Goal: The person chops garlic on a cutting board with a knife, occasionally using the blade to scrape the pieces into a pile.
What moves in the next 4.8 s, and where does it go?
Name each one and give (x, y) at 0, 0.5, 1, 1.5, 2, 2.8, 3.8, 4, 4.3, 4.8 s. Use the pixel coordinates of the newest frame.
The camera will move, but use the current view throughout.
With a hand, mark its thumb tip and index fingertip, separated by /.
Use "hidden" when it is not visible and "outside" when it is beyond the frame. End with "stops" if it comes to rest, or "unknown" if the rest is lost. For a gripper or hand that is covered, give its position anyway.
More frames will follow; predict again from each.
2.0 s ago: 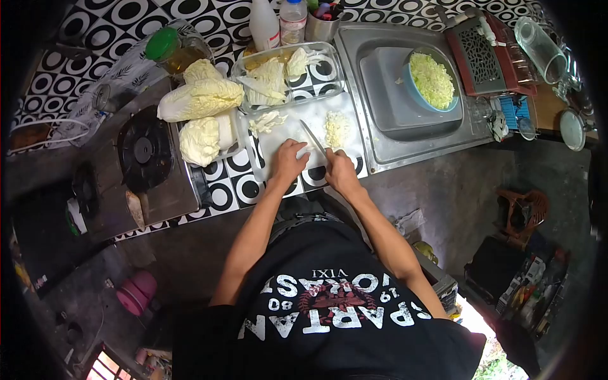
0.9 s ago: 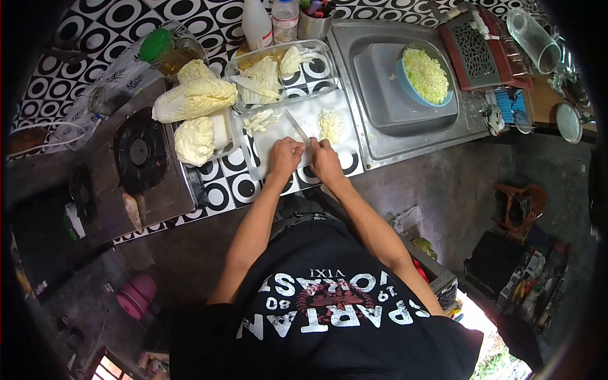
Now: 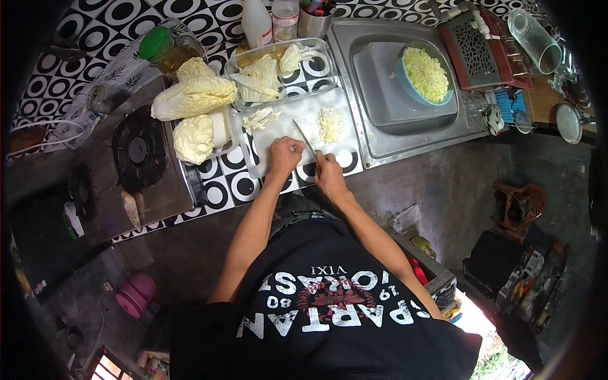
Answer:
kitchen knife with blue handle: (309, 145) (308, 145) (303, 137) (299, 136) (302, 141) (301, 144) (320, 141) (321, 153) (318, 146) (320, 142)
left hand: (302, 146)/(302, 143) (300, 147)/(300, 144) (299, 147)/(300, 145) (298, 147)/(300, 145) (298, 148)/(300, 145) (299, 149)/(299, 148) (311, 148)/(310, 143) (297, 150)/(293, 141) (272, 189)/(266, 184) (289, 177)/(283, 173)
right hand: (317, 170)/(316, 152) (319, 169)/(316, 152) (314, 160)/(311, 143) (311, 159)/(309, 142) (312, 164)/(311, 148) (309, 166)/(308, 150) (329, 160)/(329, 146) (335, 172)/(330, 158) (333, 165)/(324, 151) (337, 155)/(329, 143)

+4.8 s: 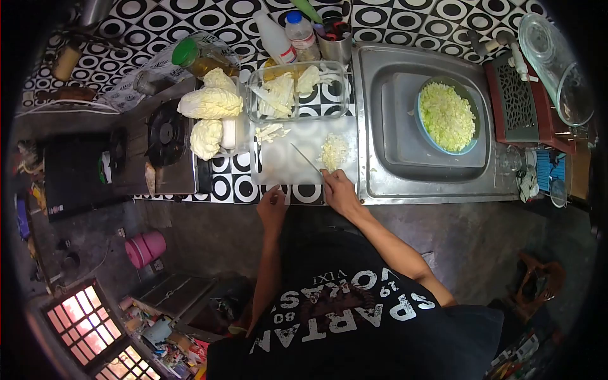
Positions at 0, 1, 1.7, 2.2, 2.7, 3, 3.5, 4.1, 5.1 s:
kitchen knife with blue handle: (314, 167) (321, 166) (313, 174) (307, 166) (308, 173) (305, 162) (302, 161) (303, 160) (304, 167)
left hand: (281, 192)/(278, 187) (273, 141)/(274, 137) (304, 170)/(304, 166) (303, 169)/(305, 167) (302, 169)/(303, 166) (301, 169)/(302, 167) (302, 169)/(301, 166) (297, 169)/(300, 167) (295, 171)/(301, 168)
right hand: (328, 184)/(322, 170) (328, 188)/(329, 174) (318, 198)/(320, 180) (312, 190)/(313, 172) (311, 197)/(313, 180) (310, 185)/(312, 166) (308, 186)/(311, 167) (307, 187)/(311, 168) (304, 196)/(309, 177)

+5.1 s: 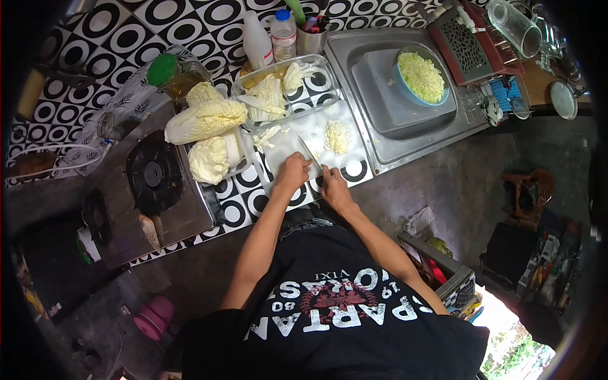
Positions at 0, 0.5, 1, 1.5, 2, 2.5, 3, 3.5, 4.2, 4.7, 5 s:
kitchen knife with blue handle: (315, 160) (317, 164) (317, 166) (313, 161) (308, 159) (306, 159) (310, 164) (312, 167) (304, 162) (306, 168) (301, 162)
right hand: (325, 186)/(324, 166) (327, 187)/(325, 170) (329, 188)/(324, 172) (324, 185)/(321, 165) (319, 181)/(318, 160) (321, 180)/(316, 164) (322, 186)/(318, 168) (324, 190)/(320, 173) (316, 187)/(312, 167) (317, 192)/(314, 171) (313, 182)/(309, 162)

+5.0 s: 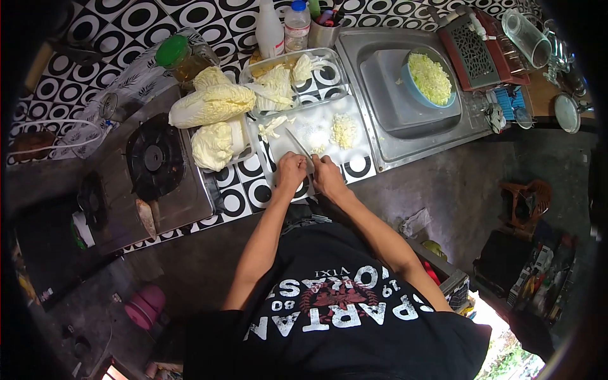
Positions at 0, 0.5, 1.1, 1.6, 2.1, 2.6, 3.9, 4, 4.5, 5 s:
kitchen knife with blue handle: (306, 154) (306, 154) (312, 151) (332, 151) (344, 143) (364, 147) (349, 162) (341, 162) (355, 149) (331, 151)
left hand: (304, 161)/(304, 158) (304, 161)/(304, 159) (300, 163)/(300, 160) (265, 203)/(263, 198) (352, 174)/(347, 158) (366, 154)/(362, 140) (294, 131)/(330, 132) (290, 134)/(333, 135) (293, 131)/(309, 134) (291, 127)/(289, 121)
right hand: (317, 175)/(314, 155) (316, 180)/(315, 158) (323, 175)/(320, 157) (343, 170)/(339, 155) (363, 160)/(358, 150) (379, 159)/(382, 154) (365, 187)/(366, 174) (359, 184)/(359, 172) (362, 173)/(363, 164) (343, 172)/(344, 163)

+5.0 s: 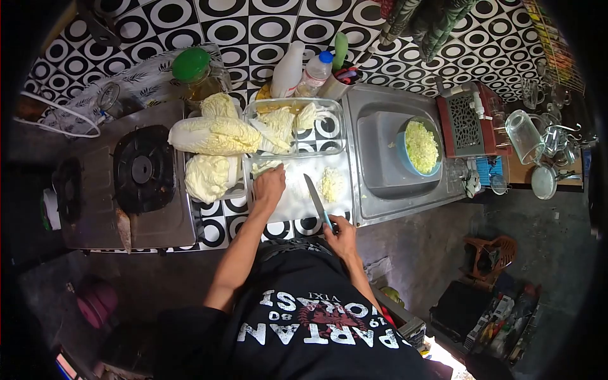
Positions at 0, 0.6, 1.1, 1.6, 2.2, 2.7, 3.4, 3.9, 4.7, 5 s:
kitchen knife with blue handle: (318, 204) (318, 209) (320, 214) (310, 197) (309, 197) (305, 195) (306, 198) (308, 202) (326, 208) (319, 210)
left hand: (284, 173)/(283, 166) (299, 198)/(299, 196) (300, 197)/(300, 194) (300, 200)/(301, 197) (303, 209)/(300, 196) (303, 208)/(300, 198) (301, 205)/(299, 198) (282, 200)/(279, 192) (273, 186)/(264, 182) (271, 180)/(263, 180)
right hand: (326, 226)/(329, 217) (328, 228)/(329, 215) (330, 236)/(328, 220) (321, 226)/(319, 203) (317, 225)/(317, 203) (313, 224)/(313, 200) (313, 225)/(314, 202) (318, 226)/(316, 207) (336, 227)/(333, 214) (332, 228)/(326, 215)

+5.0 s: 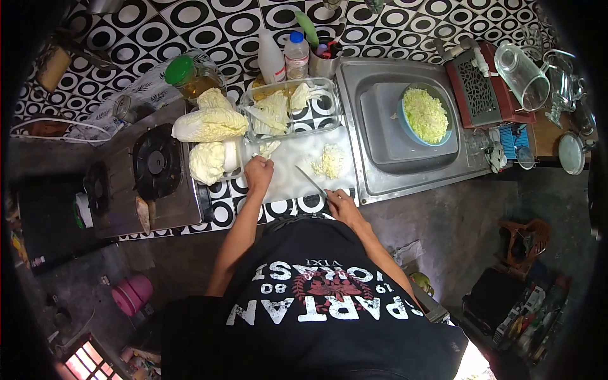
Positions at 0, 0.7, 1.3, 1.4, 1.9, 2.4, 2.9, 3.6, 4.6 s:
kitchen knife with blue handle: (318, 187) (321, 183) (322, 187) (321, 186) (317, 189) (313, 184) (318, 186) (309, 175) (312, 185)
long pale garlic strip: (271, 148) (281, 166) (299, 176) (303, 182) stops
left hand: (270, 161)/(264, 161) (282, 172)/(276, 167) (294, 180)/(295, 169) (300, 188)/(301, 177) (307, 182)/(307, 180) stops
right hand: (332, 205)/(325, 191) (334, 202)/(329, 189) (330, 205)/(330, 191) (330, 204)/(328, 190) (327, 210)/(325, 193) (324, 209)/(320, 191) (328, 205)/(325, 188) (322, 197)/(318, 178) (321, 208)/(319, 190)

